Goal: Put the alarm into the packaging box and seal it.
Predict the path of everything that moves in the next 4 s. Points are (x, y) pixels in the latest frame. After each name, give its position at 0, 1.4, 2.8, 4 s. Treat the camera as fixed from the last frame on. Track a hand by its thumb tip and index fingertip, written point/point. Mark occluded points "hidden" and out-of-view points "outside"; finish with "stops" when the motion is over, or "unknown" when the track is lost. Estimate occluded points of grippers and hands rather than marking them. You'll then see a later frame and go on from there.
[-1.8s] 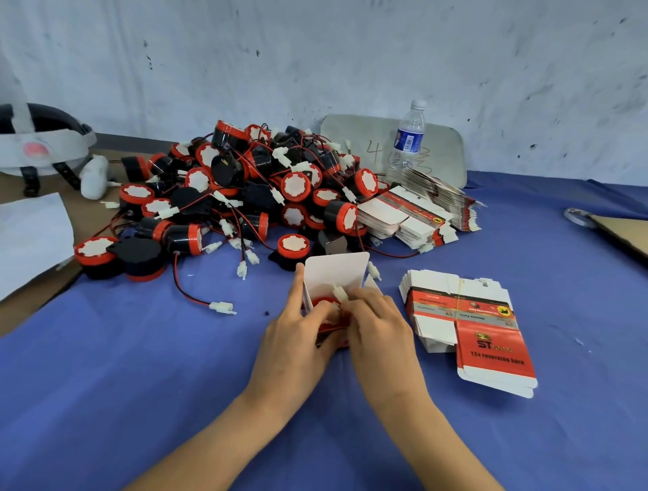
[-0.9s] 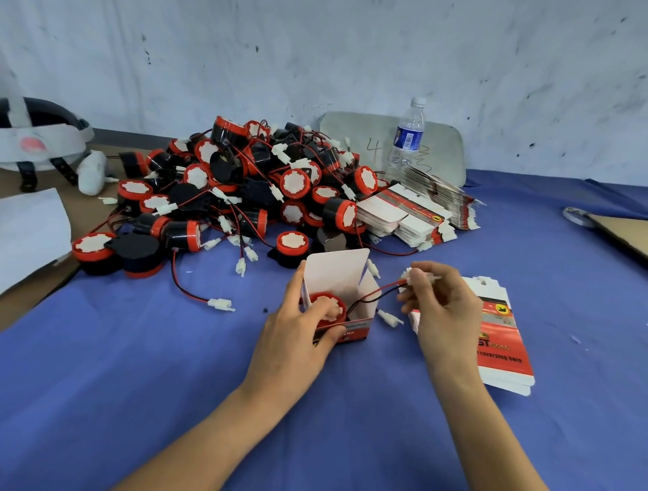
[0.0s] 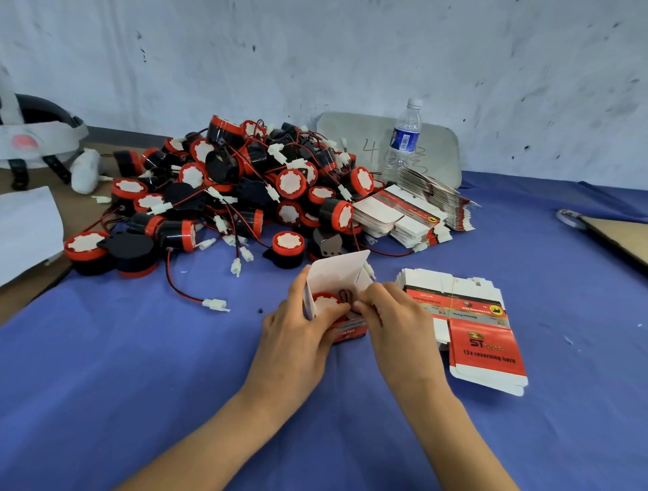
red and white packaging box: (338, 301) (330, 300) (344, 317) (336, 315)
left hand: (335, 326)/(349, 300) (327, 312)/(334, 287) (358, 342)/(357, 320) (310, 310)/(317, 307)
right hand: (363, 301)/(366, 309) (337, 303)/(339, 259) (345, 297)/(338, 278) (327, 324)/(323, 308)

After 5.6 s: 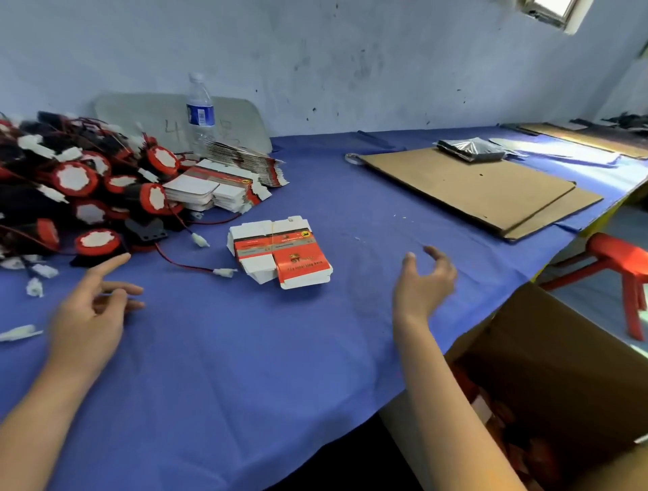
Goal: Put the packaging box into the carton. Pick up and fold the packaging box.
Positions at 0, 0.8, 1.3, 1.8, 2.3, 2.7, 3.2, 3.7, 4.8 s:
red and white packaging box: (287, 249) (284, 243) (288, 242) (292, 243) (290, 249) (295, 244) (309, 243) (314, 227) (94, 273)
stack of flat packaging boxes: (278, 255) (278, 255) (278, 255) (283, 264) (287, 266) (287, 268) (275, 275) (257, 258) (224, 242)
left hand: (113, 288)/(127, 254) (118, 287)/(133, 259) (133, 292)/(158, 279) (295, 229)/(281, 226) (279, 225)/(270, 225) (269, 230)/(274, 222) (249, 220)/(257, 216) (231, 193)/(240, 198) (19, 247)/(98, 242)
right hand: (414, 258)/(430, 250) (282, 264)/(312, 233) (302, 232)/(304, 238) (312, 233)/(309, 230) (305, 235)/(309, 236) (315, 235)/(319, 221) (327, 238)/(321, 230) (328, 226)/(315, 210) (114, 298)/(142, 228)

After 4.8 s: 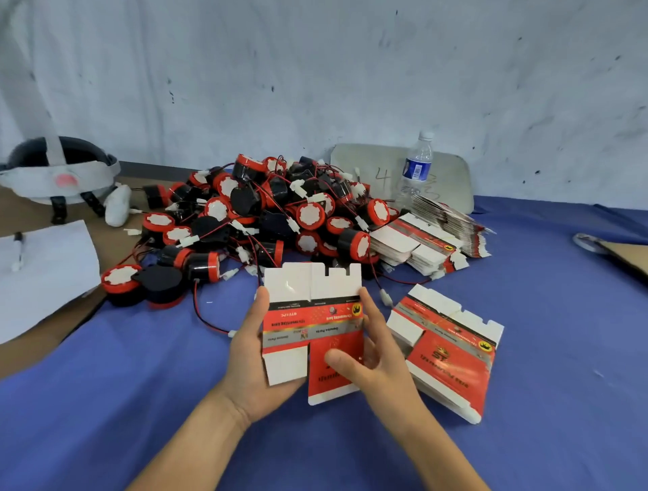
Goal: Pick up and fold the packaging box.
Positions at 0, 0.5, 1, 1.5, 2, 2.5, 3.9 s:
red and white packaging box: (316, 326) (322, 334) (339, 351) (342, 332) (371, 321) (345, 332) (356, 350)
left hand: (280, 288)/(325, 292) (291, 310)/(340, 305) (339, 347)/(329, 295) (331, 322)/(285, 266) (366, 353)/(322, 276) (376, 372)/(350, 303) (381, 402)/(327, 281)
right hand: (323, 356)/(359, 288) (346, 335)/(359, 292) (348, 328)/(335, 300) (352, 341)/(347, 322) (361, 330)/(370, 290) (356, 335)/(351, 287) (347, 354)/(336, 356)

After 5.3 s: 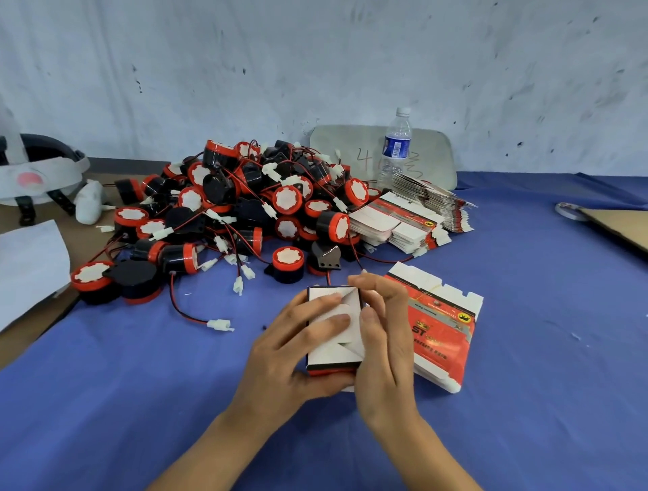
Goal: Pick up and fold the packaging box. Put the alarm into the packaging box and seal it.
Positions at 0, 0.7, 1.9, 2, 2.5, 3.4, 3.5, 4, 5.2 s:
red and white packaging box: (335, 332) (335, 331) (310, 342) (318, 339) (295, 341) (316, 393) (316, 393) (335, 395) (294, 338)
red and black wired alarm: (179, 259) (179, 259) (179, 259) (179, 259) (179, 259) (295, 315) (302, 320) (371, 260) (308, 307)
left hand: (360, 362)/(345, 309) (360, 359)/(341, 321) (276, 300)/(284, 260) (237, 276)/(236, 260) (196, 310)/(205, 292) (298, 298)/(307, 305) (299, 300)/(314, 307) (366, 395)/(341, 284) (336, 327)/(300, 263)
right hand: (366, 304)/(352, 280) (366, 307)/(355, 280) (297, 355)/(309, 283) (324, 314)/(319, 289) (341, 301)/(320, 310) (351, 286)/(307, 285) (351, 284)/(303, 307) (365, 288)/(363, 296) (328, 317)/(342, 313)

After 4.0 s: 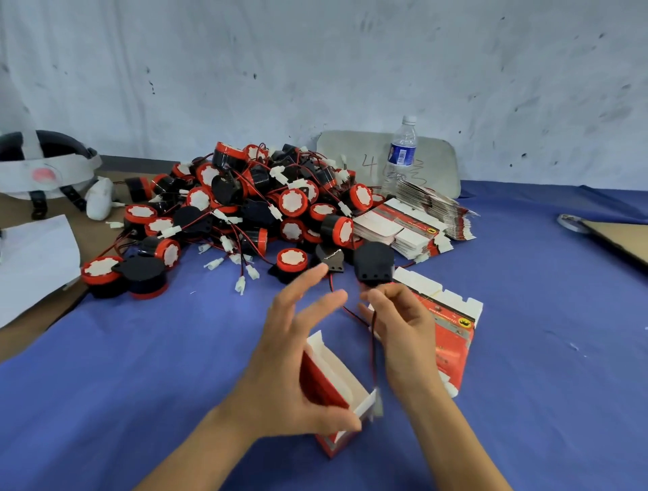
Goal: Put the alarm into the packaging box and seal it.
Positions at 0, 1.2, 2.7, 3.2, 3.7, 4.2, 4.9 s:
red and white packaging box: (335, 393) (297, 336) (323, 321) (332, 321) (336, 318) (339, 317) (340, 315)
red and black wired alarm: (374, 263) (314, 306) (335, 334) (325, 329) (327, 327) stops
left hand: (366, 392)/(345, 285) (339, 327)/(305, 264) (341, 350)/(337, 326) (326, 328)/(317, 337) (346, 339)/(343, 335) (337, 343)/(346, 320) (337, 343)/(346, 324)
right hand: (367, 291)/(365, 299) (331, 317)/(345, 314) (328, 329)/(317, 332) (388, 331)/(391, 327) (360, 303)/(368, 306) (365, 304)/(361, 302) (365, 314)/(358, 312)

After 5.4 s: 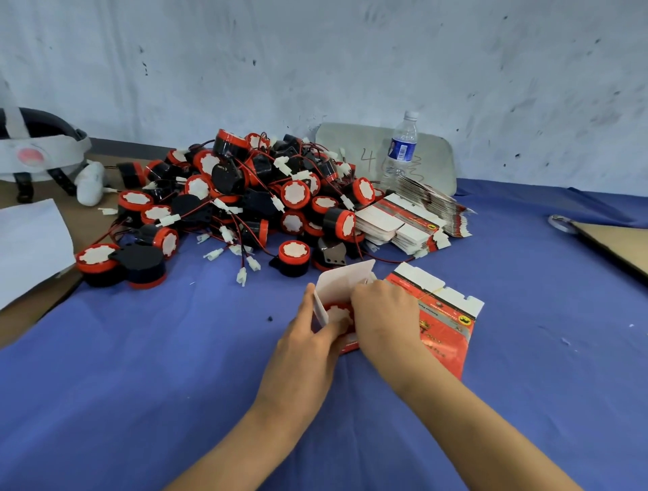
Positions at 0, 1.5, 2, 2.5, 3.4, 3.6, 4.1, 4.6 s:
red and white packaging box: (342, 307) (345, 305) (342, 304) (343, 305) (350, 321) (337, 313) stops
left hand: (345, 330)/(353, 313) (330, 330)/(342, 308) (323, 336)/(341, 305) (337, 331)/(356, 301) (361, 350)/(352, 338) (346, 337)/(331, 327) (340, 326)/(318, 295) (312, 312)/(318, 308)
right hand: (369, 298)/(362, 294) (354, 295)/(375, 275) (355, 308)/(349, 293) (355, 305)/(346, 298) (358, 297)/(349, 273) (340, 306)/(329, 285) (336, 315)/(325, 296) (326, 318)/(315, 297)

